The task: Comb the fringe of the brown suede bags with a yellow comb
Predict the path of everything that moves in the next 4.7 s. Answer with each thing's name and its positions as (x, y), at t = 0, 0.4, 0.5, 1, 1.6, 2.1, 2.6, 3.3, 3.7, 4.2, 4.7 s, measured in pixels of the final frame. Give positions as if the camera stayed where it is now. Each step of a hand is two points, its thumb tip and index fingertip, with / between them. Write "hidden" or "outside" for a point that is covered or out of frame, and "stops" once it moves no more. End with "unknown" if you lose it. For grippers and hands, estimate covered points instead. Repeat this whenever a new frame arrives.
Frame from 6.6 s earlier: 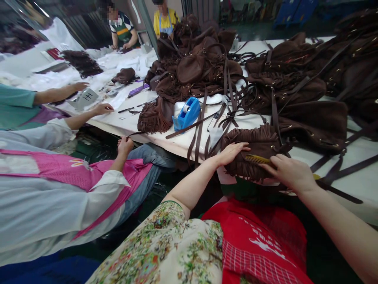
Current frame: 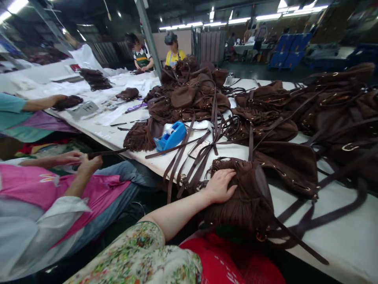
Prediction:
yellow comb: hidden (328, 208) (266, 205) (244, 234) (244, 242) (246, 222) (247, 204) (235, 250) (235, 238) (258, 198) (247, 202)
brown suede fringed bag: (242, 194) (240, 197) (240, 197) (239, 197) (231, 193) (231, 186) (237, 197) (235, 195) (232, 200) (231, 202) (249, 196)
left hand: (235, 187)/(236, 174) (231, 176)/(237, 177) (234, 181)/(239, 178) (237, 190)/(237, 177) (255, 215)/(255, 216) (248, 212)/(244, 216) (233, 277)/(238, 265) (237, 194)/(236, 180) (237, 221)/(223, 227) (218, 184)/(220, 178) (226, 185)/(228, 175)

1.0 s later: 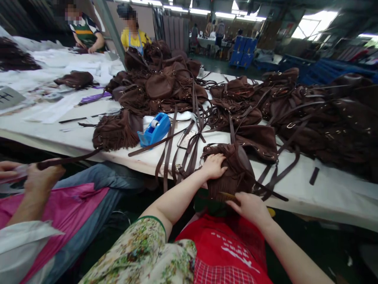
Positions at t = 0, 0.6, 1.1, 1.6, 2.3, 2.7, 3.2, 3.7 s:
yellow comb: (237, 199) (240, 204) (239, 189) (238, 176) (232, 214) (234, 202) (246, 168) (236, 175)
brown suede fringed bag: (230, 172) (228, 168) (223, 165) (229, 172) (228, 171) (230, 174) (229, 175) (238, 170)
left hand: (227, 168)/(225, 158) (248, 180)/(246, 182) (237, 183)/(235, 186) (239, 228)/(238, 221) (228, 171)/(225, 160) (235, 189)/(224, 197) (214, 164)/(215, 160) (218, 166)/(218, 158)
right hand: (228, 201)/(237, 204) (238, 212)/(237, 212) unknown

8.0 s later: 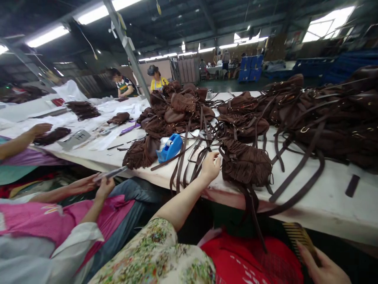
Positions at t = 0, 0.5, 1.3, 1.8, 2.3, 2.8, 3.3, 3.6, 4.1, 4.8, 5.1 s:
yellow comb: (302, 241) (250, 159) (251, 195) (254, 193) (250, 187) (246, 183) (258, 221) (259, 224) (256, 184) (262, 223) (267, 214)
brown suede fringed bag: (246, 163) (243, 165) (248, 169) (248, 171) (249, 175) (248, 175) (249, 178) (248, 177) (248, 178) (254, 180) (249, 179)
left hand: (220, 160)/(221, 156) (233, 149)/(237, 150) (231, 163)/(235, 165) (255, 177)/(254, 187) (251, 187)/(249, 186) (252, 218)/(249, 213) (239, 170)/(250, 183) (250, 186)/(256, 194) (228, 165)/(237, 169) (255, 185)/(251, 176) (265, 189)/(260, 199)
right hand: (297, 240)/(297, 240) (248, 165)/(257, 169) (248, 201)/(255, 207) (250, 196)/(254, 202) unknown

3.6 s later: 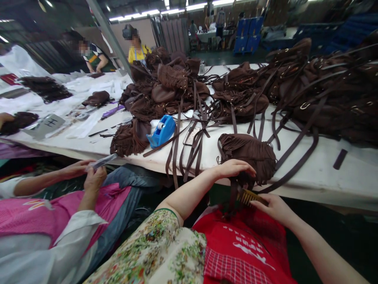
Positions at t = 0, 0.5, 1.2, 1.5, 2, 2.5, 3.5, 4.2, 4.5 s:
yellow comb: (255, 199) (254, 163) (258, 198) (264, 190) (262, 208) (271, 170) (275, 185) (290, 167) (265, 173)
left hand: (249, 166)/(255, 173) (226, 146)/(235, 150) (254, 164)/(249, 156) (266, 168)/(259, 177) (249, 174)/(246, 177) (252, 157)/(255, 153) unknown
right hand: (250, 202)/(258, 209) (253, 169)/(263, 172) (254, 202)/(255, 207) (259, 197)/(259, 199) (261, 209)/(262, 211) (266, 174)/(275, 180) (268, 190)/(267, 192) (285, 171)/(284, 175) (260, 175)/(269, 181)

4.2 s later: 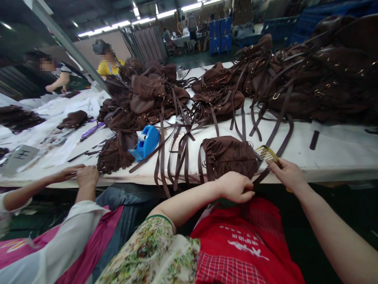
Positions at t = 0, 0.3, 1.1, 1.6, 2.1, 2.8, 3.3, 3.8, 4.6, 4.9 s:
yellow comb: (270, 157) (251, 167) (261, 191) (257, 199) (275, 195) (273, 214) (285, 207) (290, 190) (255, 180) (243, 162)
brown suede fringed bag: (230, 159) (229, 160) (231, 157) (230, 159) (229, 160) (226, 160) (222, 167) (219, 162) stops
left hand: (255, 195)/(247, 194) (236, 155)/(238, 151) (264, 175)/(260, 183) (258, 169)/(249, 169) (261, 164)/(253, 174) (252, 167)/(249, 169) (237, 162)/(241, 158) (203, 141)/(204, 143) (224, 176)/(215, 159) (227, 216)/(231, 204)
right hand: (266, 162)/(268, 166) (247, 170)/(256, 174) (257, 198)/(260, 200) (254, 209)/(253, 207) (269, 201)/(272, 207) (269, 221)/(268, 221) (278, 213)/(279, 218) (282, 201)/(287, 210) (249, 186)/(256, 191) (238, 171)/(244, 173)

